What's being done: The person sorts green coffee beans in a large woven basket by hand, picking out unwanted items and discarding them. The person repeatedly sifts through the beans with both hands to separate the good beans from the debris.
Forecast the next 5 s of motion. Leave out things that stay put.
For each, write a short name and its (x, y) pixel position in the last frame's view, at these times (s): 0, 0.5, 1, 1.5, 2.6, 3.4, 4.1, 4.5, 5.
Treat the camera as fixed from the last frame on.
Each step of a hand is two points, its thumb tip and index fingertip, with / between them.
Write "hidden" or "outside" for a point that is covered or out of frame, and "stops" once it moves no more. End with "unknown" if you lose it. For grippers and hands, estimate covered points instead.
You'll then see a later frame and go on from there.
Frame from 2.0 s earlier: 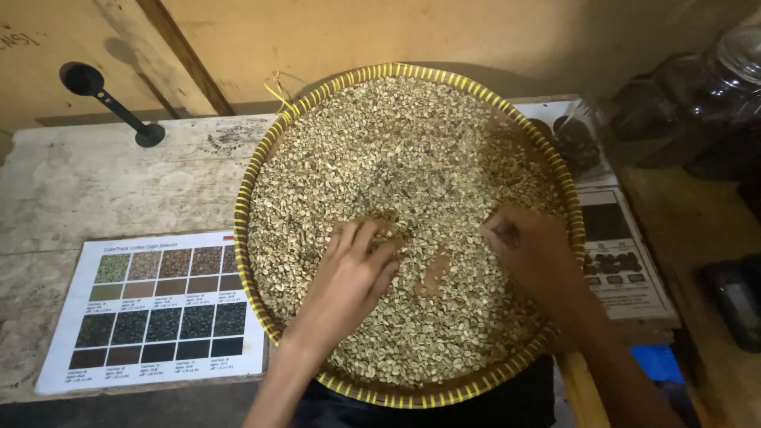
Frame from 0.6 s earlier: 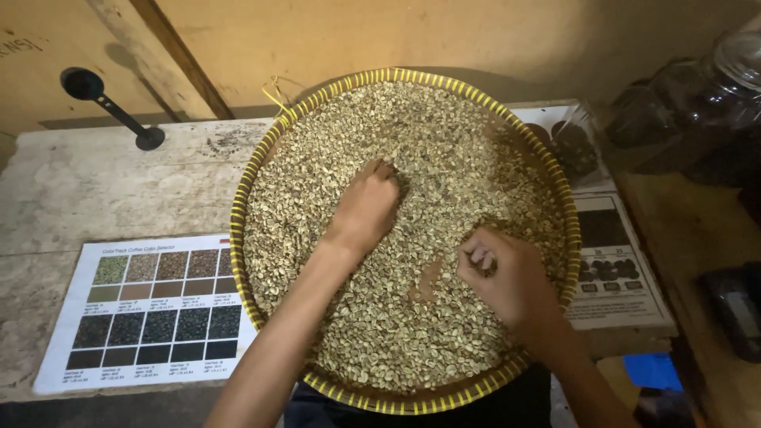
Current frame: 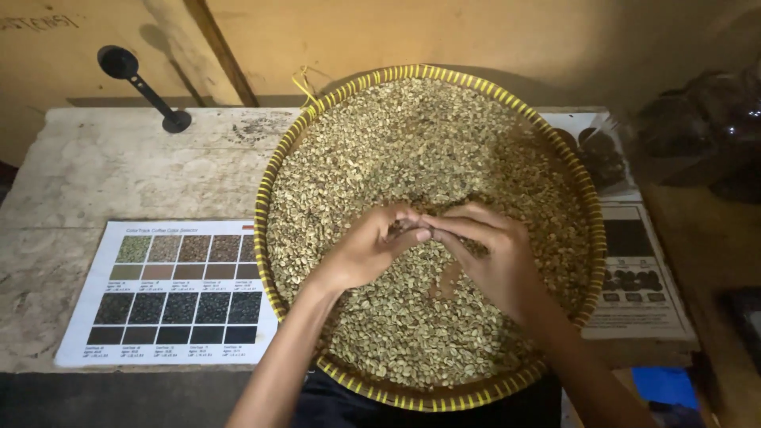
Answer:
left hand: (424, 235)/(432, 237) (432, 245)/(432, 241) (419, 207)/(425, 201) (427, 226)/(431, 228) (397, 186)/(399, 184) (418, 172)/(417, 177) (508, 166)/(515, 156) (461, 162)/(461, 160) (425, 181)/(434, 174)
right hand: (441, 233)/(427, 222) (445, 244)/(437, 237) (507, 230)/(490, 218) (491, 224)/(469, 221) (466, 182)/(467, 177) (670, 122)/(652, 112) (505, 172)/(508, 157) (669, 108)/(681, 96) (566, 155)/(565, 147)

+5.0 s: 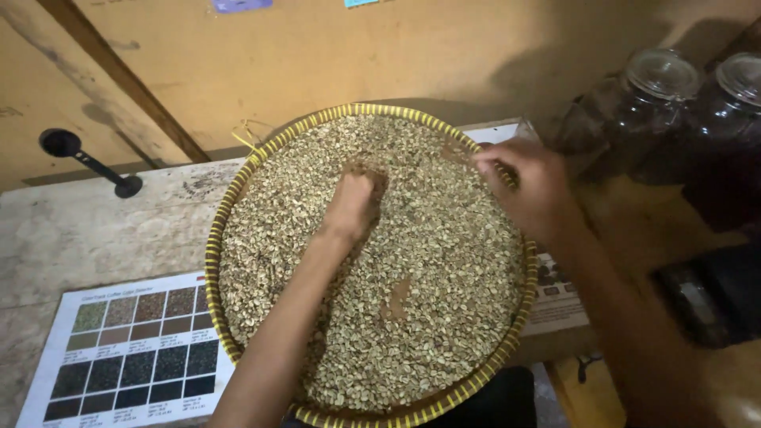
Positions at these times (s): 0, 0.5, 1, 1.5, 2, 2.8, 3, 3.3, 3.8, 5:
left hand: (367, 207)/(375, 199) (355, 215)/(336, 197) (344, 244)/(345, 229) (309, 219)/(315, 212) (334, 248)/(339, 239) (360, 257)/(364, 251) (369, 270)/(370, 263) (378, 271)/(375, 260) (386, 262)/(379, 257) (287, 217)/(302, 228)
right hand: (474, 166)/(473, 159) (355, 228)/(347, 210) (395, 208)/(382, 208) (375, 251)/(375, 244) (370, 252)/(369, 246) (406, 206)/(402, 204) (408, 201)/(401, 201) (391, 198)/(388, 213) (396, 205)/(394, 215) (569, 103)/(572, 96)

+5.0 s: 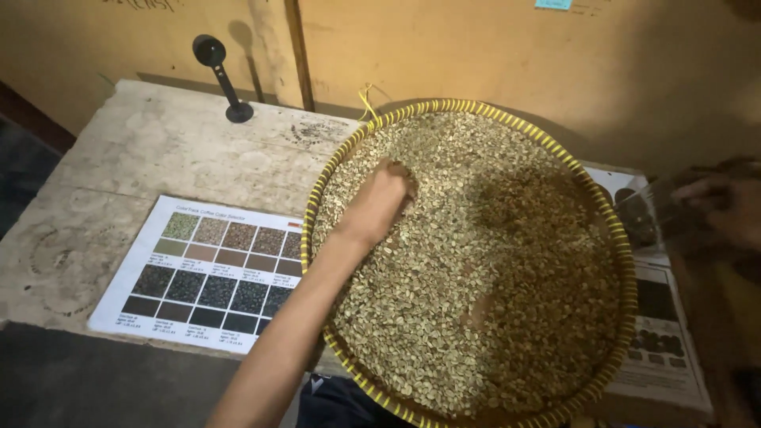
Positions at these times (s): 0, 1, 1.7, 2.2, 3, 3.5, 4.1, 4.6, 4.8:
left hand: (399, 195)/(411, 210) (570, 203)/(575, 205) (396, 211)/(409, 227) (387, 234)/(388, 232) (394, 224)/(397, 225) (508, 250)/(516, 249) (483, 266)/(504, 236) (429, 290)/(457, 276) (421, 284)/(442, 269)
right hand: (698, 172)/(702, 166) (612, 210)/(617, 206) (651, 185)/(656, 220) (424, 226)/(428, 223) (479, 224)/(482, 230) (513, 224)/(487, 231) (708, 182)/(699, 187) (519, 197)/(518, 202) (524, 190)/(527, 204)

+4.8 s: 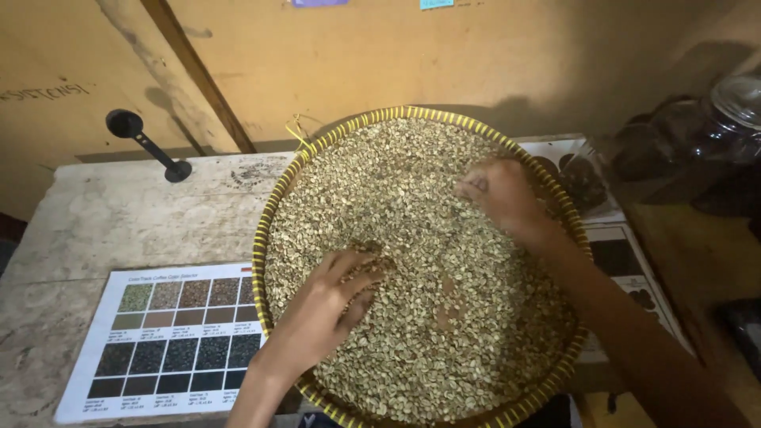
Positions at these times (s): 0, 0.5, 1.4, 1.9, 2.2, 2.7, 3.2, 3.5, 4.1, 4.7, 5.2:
left hand: (367, 299)/(385, 279) (418, 236)/(419, 232) (397, 251)/(393, 246) (454, 238)/(457, 229) (462, 244)/(475, 230) (460, 330)/(473, 298) (340, 279)/(340, 247) (351, 267)/(372, 241) (423, 337)/(438, 328) (371, 297)/(378, 291) (438, 332)/(444, 335)
right hand: (459, 180)/(465, 194) (476, 203)/(479, 196) (450, 215)/(450, 210) (462, 205)/(444, 214) (544, 182)/(529, 190) (624, 122)/(633, 140) (442, 243)/(440, 213) (343, 352)/(335, 308) (473, 258)/(464, 238) (460, 325)/(456, 326) (457, 324)/(455, 318)

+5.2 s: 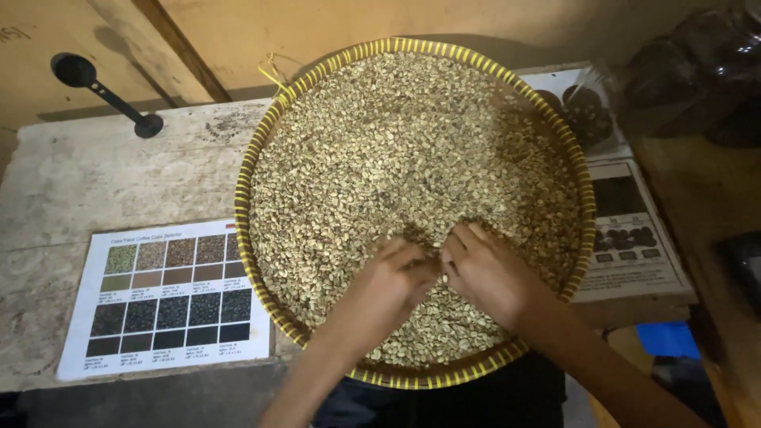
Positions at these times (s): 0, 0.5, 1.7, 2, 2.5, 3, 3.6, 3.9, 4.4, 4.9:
left hand: (430, 279)/(436, 281) (439, 291)/(443, 297) (483, 312)/(505, 308) (482, 305)/(510, 275) (342, 226)/(349, 198) (344, 221)/(366, 187) (335, 266)/(336, 229) (356, 283)/(394, 246) (370, 282)/(374, 275) (379, 283)/(378, 277)
right hand: (451, 271)/(450, 266) (471, 289)/(470, 292) (591, 128)/(587, 124) (651, 60)/(644, 66) (473, 179)/(472, 160) (317, 327)/(301, 288) (452, 222)/(441, 205) (432, 288)/(433, 283) (447, 265)/(452, 262) (459, 272)/(453, 263)

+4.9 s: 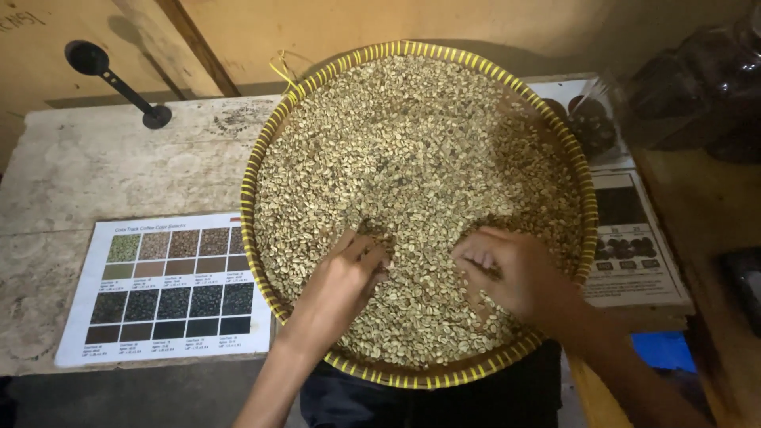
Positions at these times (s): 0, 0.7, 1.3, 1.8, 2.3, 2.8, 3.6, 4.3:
left hand: (383, 280)/(382, 274) (370, 273)/(368, 266) (389, 261)/(385, 257) (379, 266)/(382, 260) (365, 257)/(364, 254) (400, 227)/(407, 221) (474, 229)/(481, 229) (462, 272)/(467, 287)
right hand: (463, 272)/(457, 263) (403, 279)/(397, 277) (437, 226)/(421, 241) (454, 260)/(455, 259) (413, 242)/(415, 236) (444, 189)/(433, 198) (490, 205)/(468, 210) (638, 79)/(628, 91)

